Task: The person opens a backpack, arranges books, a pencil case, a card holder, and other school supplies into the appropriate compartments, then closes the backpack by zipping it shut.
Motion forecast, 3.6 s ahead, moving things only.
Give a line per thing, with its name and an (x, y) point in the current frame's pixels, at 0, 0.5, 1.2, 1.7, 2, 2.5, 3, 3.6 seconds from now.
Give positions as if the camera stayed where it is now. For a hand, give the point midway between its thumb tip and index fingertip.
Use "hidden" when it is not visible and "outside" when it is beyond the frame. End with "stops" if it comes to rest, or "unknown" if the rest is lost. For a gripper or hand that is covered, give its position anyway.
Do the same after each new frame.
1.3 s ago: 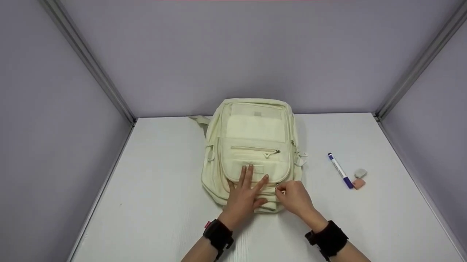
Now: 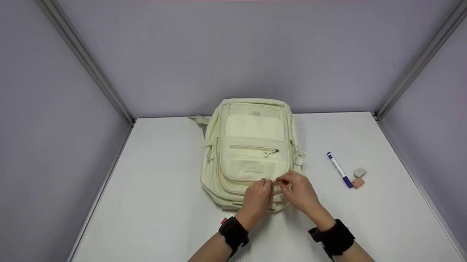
left hand: (268, 186) (269, 186) (260, 188) (243, 187) (235, 185) (222, 181) (219, 175) (228, 178)
right hand: (277, 183) (277, 180) (278, 180) (278, 180) (278, 181) (278, 181) (274, 180) (247, 177)

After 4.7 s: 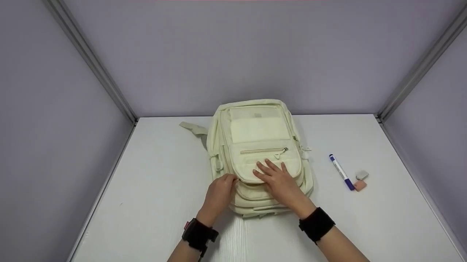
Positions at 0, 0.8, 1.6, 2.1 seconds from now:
left hand: (236, 181) (225, 164) (222, 151) (230, 150)

